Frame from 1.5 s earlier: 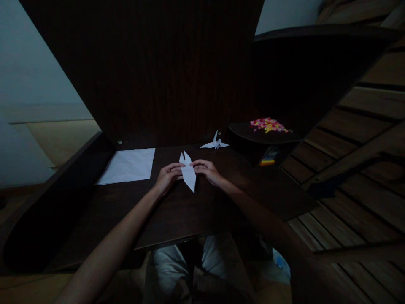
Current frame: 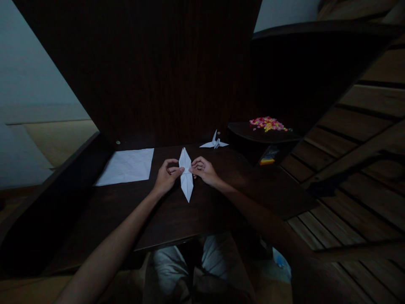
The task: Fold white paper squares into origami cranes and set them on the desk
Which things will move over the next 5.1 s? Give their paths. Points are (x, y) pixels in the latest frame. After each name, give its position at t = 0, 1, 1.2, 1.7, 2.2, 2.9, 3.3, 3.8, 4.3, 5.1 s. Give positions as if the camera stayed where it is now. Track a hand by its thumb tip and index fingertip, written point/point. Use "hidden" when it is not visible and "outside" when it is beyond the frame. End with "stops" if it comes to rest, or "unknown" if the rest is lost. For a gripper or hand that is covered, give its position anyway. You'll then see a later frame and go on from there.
left hand: (185, 169)/(178, 162) (187, 170)/(187, 173) (187, 169)/(187, 173) (188, 172)/(184, 170) (186, 171)/(178, 168) (184, 170)/(179, 167) (184, 169)/(179, 166) (185, 169)/(180, 166) (185, 170)/(184, 167) (187, 172)/(185, 168)
right hand: (189, 171)/(194, 166) (189, 168)/(193, 172) (190, 168)/(193, 171) (187, 173)/(192, 173) (190, 167)/(193, 173) (188, 170)/(190, 176) (189, 169)/(192, 175) (189, 168)/(192, 174) (189, 168)/(192, 174) (188, 171)/(192, 163)

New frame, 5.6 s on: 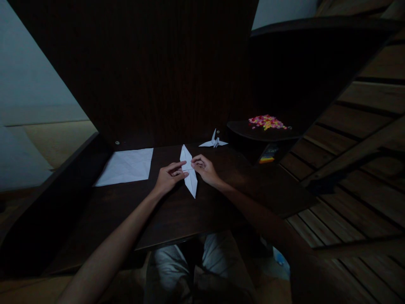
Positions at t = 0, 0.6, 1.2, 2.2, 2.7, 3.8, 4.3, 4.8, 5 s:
left hand: (188, 175)/(186, 163) (188, 174)/(184, 157) (186, 172)/(190, 164) (186, 169)/(182, 162) (185, 168)/(182, 166) (187, 170)/(187, 172) (188, 171)/(187, 163) (188, 172)/(190, 165) (189, 173)/(191, 166)
right hand: (191, 165)/(193, 163) (189, 169)/(186, 161) (191, 167)/(188, 166) (190, 166)/(190, 164) (190, 167)/(191, 162) (188, 168)/(190, 171) stops

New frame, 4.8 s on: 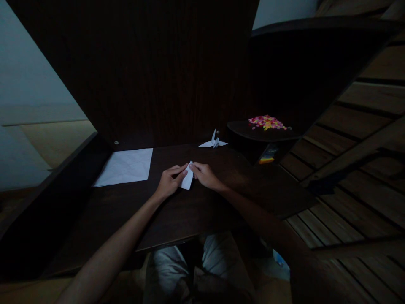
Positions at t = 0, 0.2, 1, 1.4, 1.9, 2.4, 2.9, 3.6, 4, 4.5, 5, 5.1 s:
partly folded white paper crane: (187, 177) (188, 178) (186, 180) (186, 181) (186, 182) (186, 184) (186, 186) (187, 184) (188, 185) (185, 180) stops

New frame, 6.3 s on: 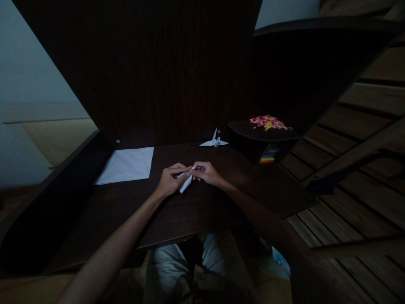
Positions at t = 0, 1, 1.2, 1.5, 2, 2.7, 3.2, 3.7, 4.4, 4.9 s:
partly folded white paper crane: (186, 182) (187, 181) (188, 181) (188, 177) (186, 171) (187, 162) (187, 160) (185, 163) stops
left hand: (191, 174)/(193, 169) (191, 174)/(194, 171) (191, 175)/(194, 172) (192, 173)/(189, 162) (187, 168)/(183, 160) (187, 168)/(184, 163) (188, 171)/(186, 165) (188, 168)/(186, 169) (187, 169)/(185, 171) (187, 167)/(185, 173)
right hand: (190, 172)/(192, 175) (189, 170)/(194, 177) (190, 169)/(195, 178) (192, 163)/(197, 175) (189, 168)/(192, 170) (190, 167)/(192, 165) (190, 166)/(193, 164) (189, 167)/(191, 169) stops

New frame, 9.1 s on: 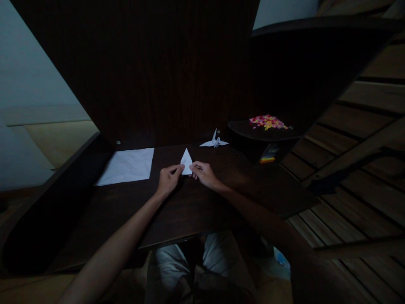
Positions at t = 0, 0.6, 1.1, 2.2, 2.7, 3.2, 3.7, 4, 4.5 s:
left hand: (184, 166)/(186, 171) (185, 165)/(185, 172) (184, 165)/(184, 170) (184, 170)/(186, 169) (184, 170)/(180, 163) (184, 171)/(182, 166) (177, 172)/(179, 171) (183, 168)/(180, 166) (184, 168)/(184, 165)
right hand: (190, 166)/(191, 172) (189, 165)/(191, 170) (188, 169)/(192, 173) (194, 165)/(190, 160) (190, 169)/(190, 165) (190, 169)/(189, 166) (189, 171)/(188, 169) (190, 168)/(190, 167) (189, 171)/(190, 163)

